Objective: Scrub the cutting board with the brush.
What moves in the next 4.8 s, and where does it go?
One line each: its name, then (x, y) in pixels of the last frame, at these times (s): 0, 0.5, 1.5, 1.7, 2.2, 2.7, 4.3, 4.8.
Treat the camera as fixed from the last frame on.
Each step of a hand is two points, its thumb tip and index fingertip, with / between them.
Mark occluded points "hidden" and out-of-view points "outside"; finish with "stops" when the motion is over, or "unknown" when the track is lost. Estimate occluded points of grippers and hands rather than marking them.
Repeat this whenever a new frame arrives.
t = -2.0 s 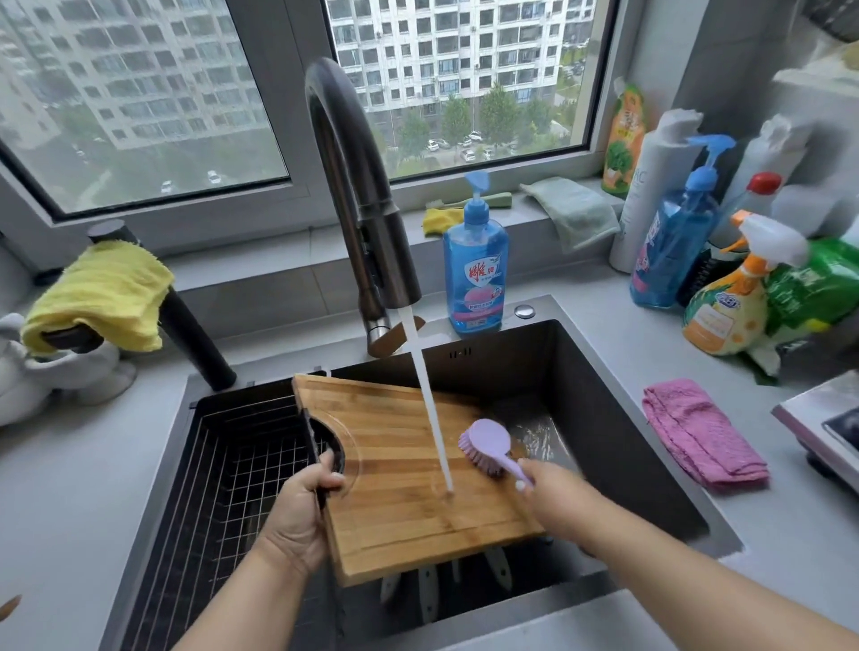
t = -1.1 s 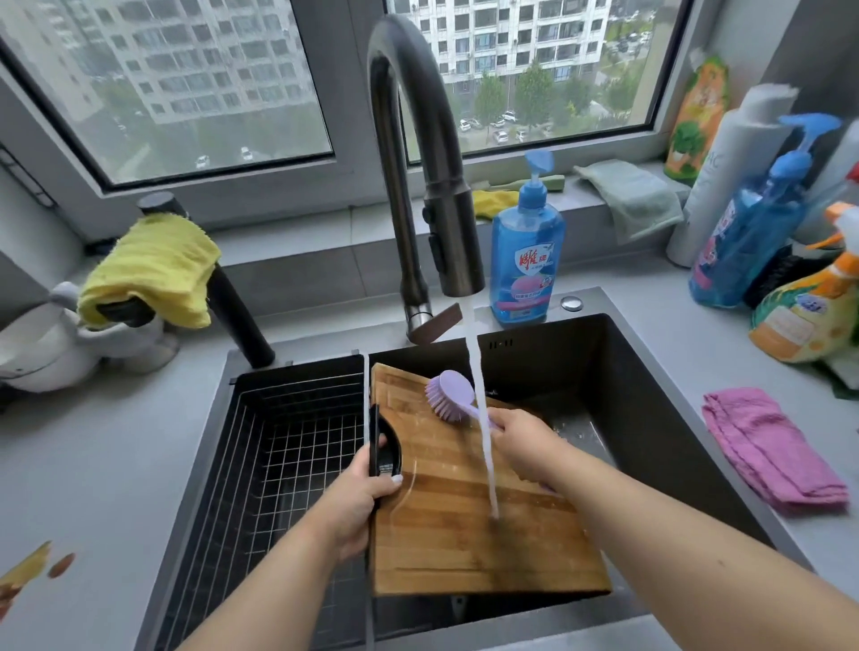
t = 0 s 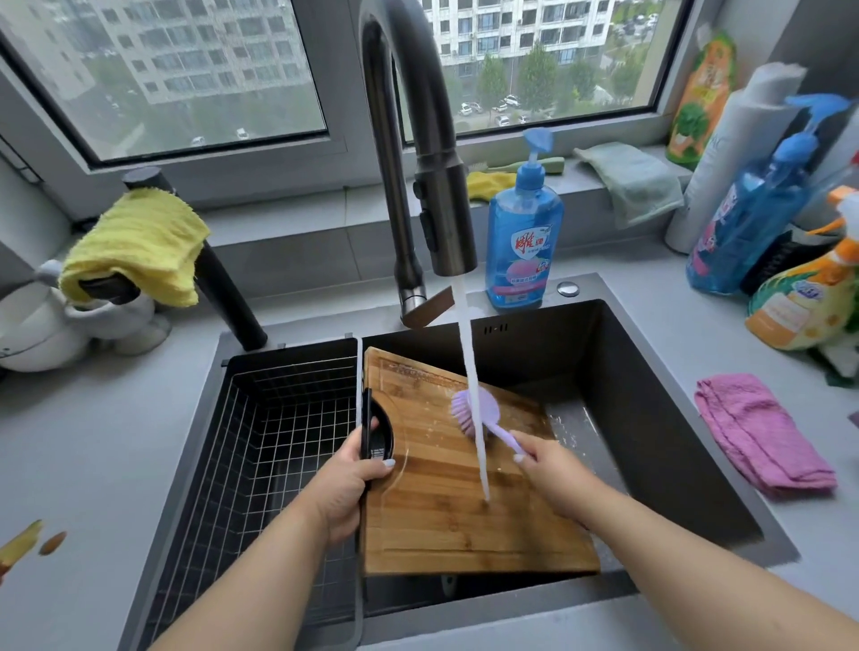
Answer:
purple dish brush: (497, 430) (533, 483) (466, 491) (463, 542) (487, 508) (408, 413) (570, 476) (544, 490)
left hand: (397, 468)/(393, 422) (397, 467)/(391, 422) (376, 432)/(390, 420) stops
right hand: (522, 456)/(503, 438) (540, 501)/(536, 486) (489, 515)/(464, 477) (509, 568)/(461, 522) (523, 537)/(486, 496) (430, 448)/(415, 407) (580, 512)/(576, 510) unknown

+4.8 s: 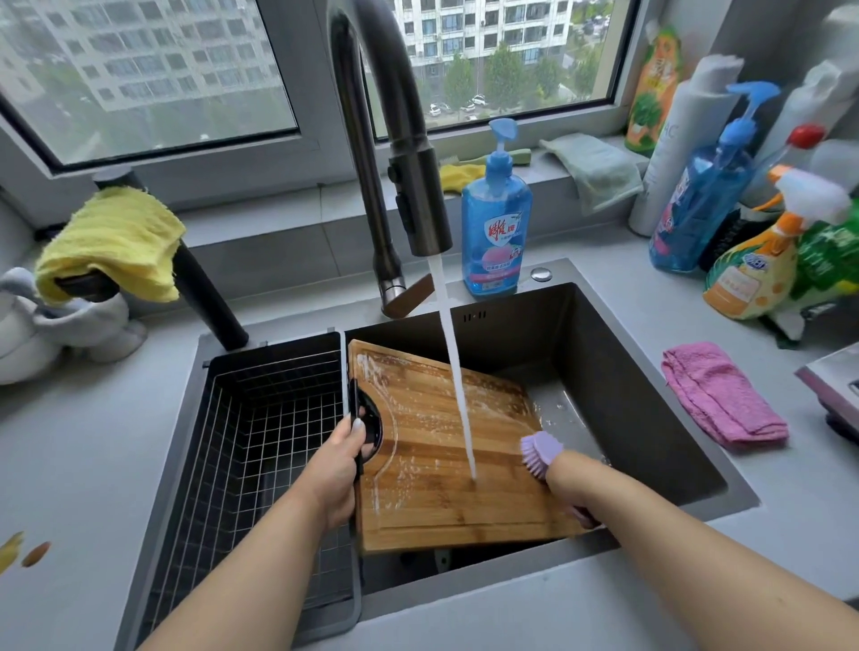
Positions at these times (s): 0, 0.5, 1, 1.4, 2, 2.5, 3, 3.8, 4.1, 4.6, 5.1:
wooden cutting board: (451, 451) (451, 451) (451, 450) (456, 439) (468, 430) (467, 433) (456, 447) stops
purple dish brush: (528, 462) (496, 479) (511, 489) (532, 488) (523, 471) (551, 454) (521, 436) (512, 420) (513, 409) (535, 422) (505, 435)
left hand: (362, 423)/(378, 414) (363, 422)/(374, 410) (370, 424)/(383, 416) (369, 410)/(385, 410) (379, 399)/(391, 406) (376, 399)/(388, 408) (365, 413)/(382, 410) (363, 421)/(380, 412) stops

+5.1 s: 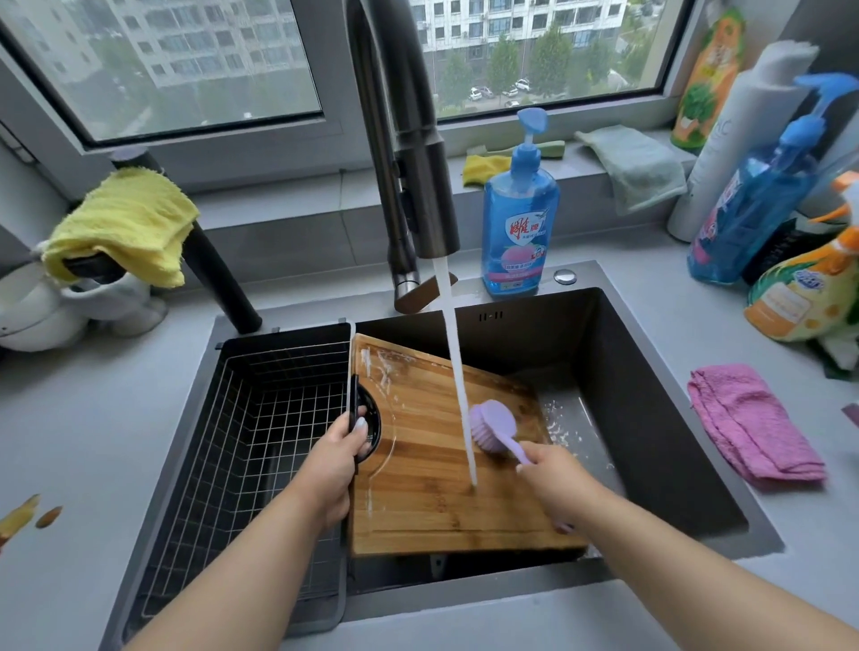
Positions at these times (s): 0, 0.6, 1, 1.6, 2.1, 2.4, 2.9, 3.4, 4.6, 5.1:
purple dish brush: (510, 444) (539, 465) (512, 476) (461, 497) (418, 446) (482, 478) (503, 387) (504, 386) (382, 397) (331, 457)
left hand: (363, 421)/(374, 406) (363, 422)/(376, 408) (363, 421)/(372, 406) (364, 420)/(379, 410) (370, 415)/(386, 408) (373, 407)/(391, 401) (384, 400)/(402, 393) (378, 401)/(391, 390) (359, 379)/(387, 409) (336, 419)/(340, 439)
right hand: (531, 466)/(511, 463) (544, 482)/(533, 482) unknown

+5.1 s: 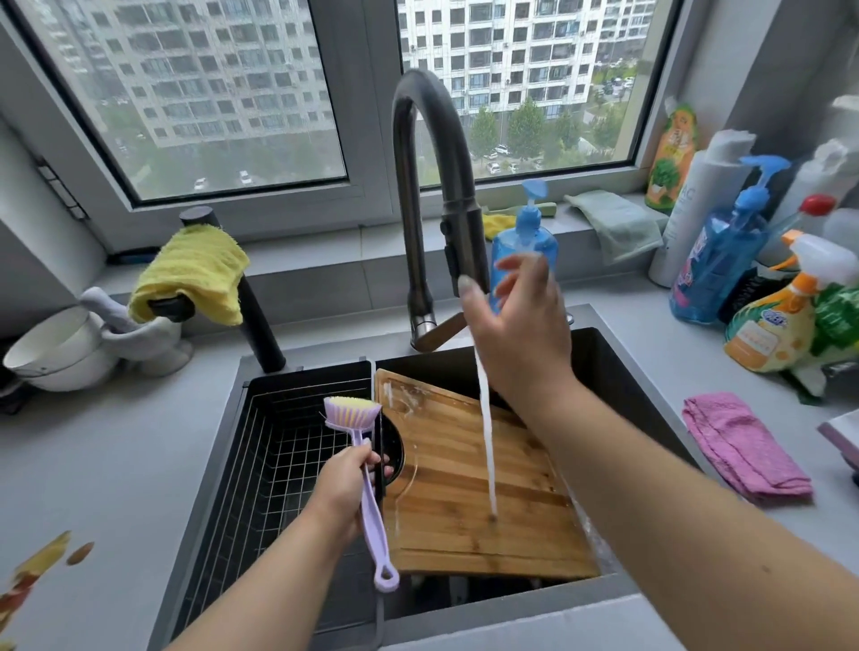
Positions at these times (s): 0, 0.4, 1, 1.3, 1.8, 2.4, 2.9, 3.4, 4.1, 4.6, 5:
purple dish brush: (365, 483) (362, 478) (370, 467) stops
pull-out faucet spray head: (466, 252) (460, 265) (439, 319) (432, 320) (433, 306) (446, 288) (492, 286) (453, 309) (486, 322) (452, 318) (444, 325)
left hand: (367, 447)/(375, 465) (364, 441)/(369, 454) (374, 426)/(380, 444) stops
right hand: (463, 278)/(493, 269) (430, 244)/(454, 246) (417, 308)/(432, 295) (409, 318)/(426, 299) (407, 325)/(427, 294) (425, 313)/(442, 277) (479, 317)/(488, 275) (428, 334)/(444, 299) (466, 351)/(475, 319) (428, 340)/(442, 308) (418, 351)/(429, 311)

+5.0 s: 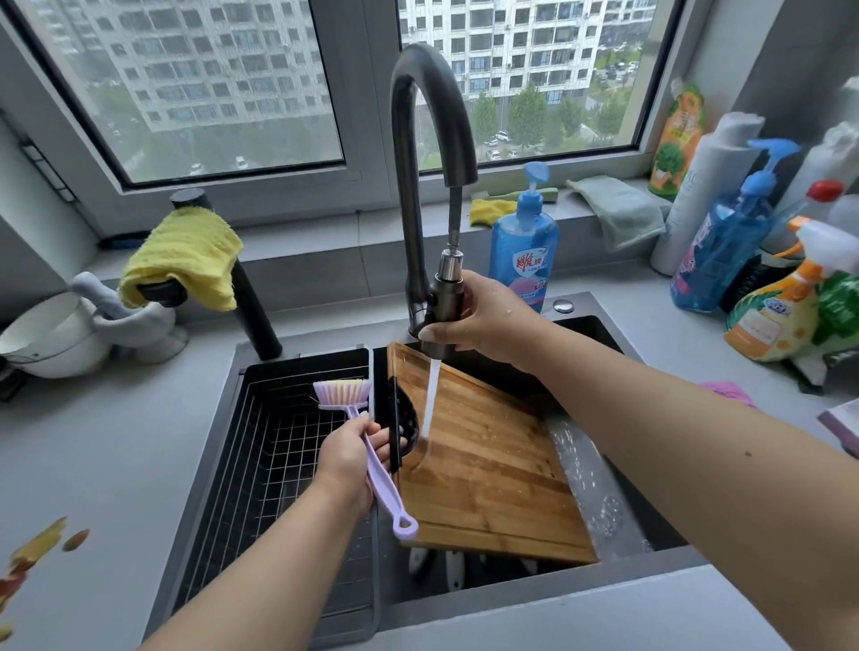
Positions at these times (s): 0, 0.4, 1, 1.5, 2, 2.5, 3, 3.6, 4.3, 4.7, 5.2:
wooden cutting board: (478, 460) (477, 459) (476, 460) (478, 461) (482, 462) (484, 463) (485, 465) (494, 454) (502, 459) (484, 444) (460, 430)
purple dish brush: (369, 452) (370, 451) (369, 451) (371, 449) (374, 449) (376, 448) (396, 441) (454, 417) (584, 443) (611, 425) (610, 414)
pull-out faucet spray head: (443, 311) (434, 293) (445, 312) (452, 325) (488, 311) (466, 238) stops
left hand: (371, 418)/(377, 433) (369, 417)/(377, 431) (367, 417)/(376, 430) (369, 415)/(379, 429) (373, 413)/(383, 429) (375, 412)/(384, 429) (401, 399)/(421, 412) (434, 381)/(447, 395) (426, 368)/(419, 400) (406, 362)/(411, 392) (382, 374)/(385, 400)
right hand: (416, 338)/(427, 297) (411, 317)/(424, 278) (420, 339)/(430, 297) (431, 353)/(435, 313) (465, 336)/(476, 307) (439, 241)/(447, 230) (438, 334)/(463, 341) (504, 478)/(490, 483) (577, 472)/(594, 490) (605, 460)/(617, 461) (592, 421)/(571, 432)

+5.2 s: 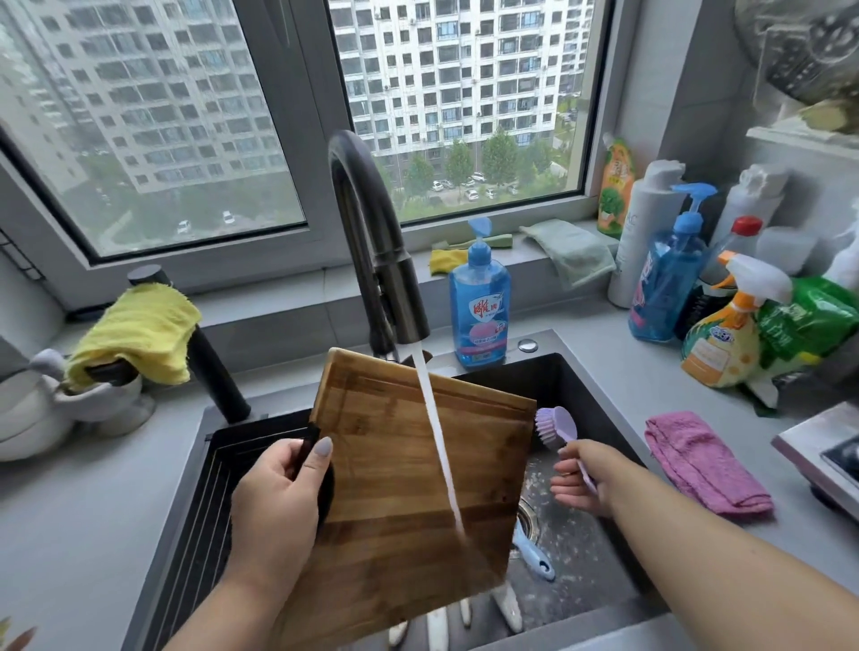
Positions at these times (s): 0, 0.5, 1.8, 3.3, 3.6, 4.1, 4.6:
wooden cutting board: (409, 490) (426, 472) (460, 509) (460, 533) (458, 535) stops
purple dish brush: (574, 454) (590, 484) (579, 468) (346, 519) (334, 530) stops
pull-out faucet spray head: (403, 301) (403, 301) (403, 301) (403, 301) (402, 297) (389, 390) (387, 366)
left hand: (327, 441)/(334, 465) (325, 474)/(322, 457) (383, 492)/(399, 460) (357, 518)/(371, 515) (343, 525)/(351, 522) (342, 524)/(356, 528) (343, 526)/(354, 536)
right hand: (558, 462)/(539, 475) (563, 446)/(543, 465) (580, 506)/(579, 507) (406, 340)/(432, 339) (362, 274)/(392, 270) (371, 372)/(378, 369) (371, 396)/(380, 363)

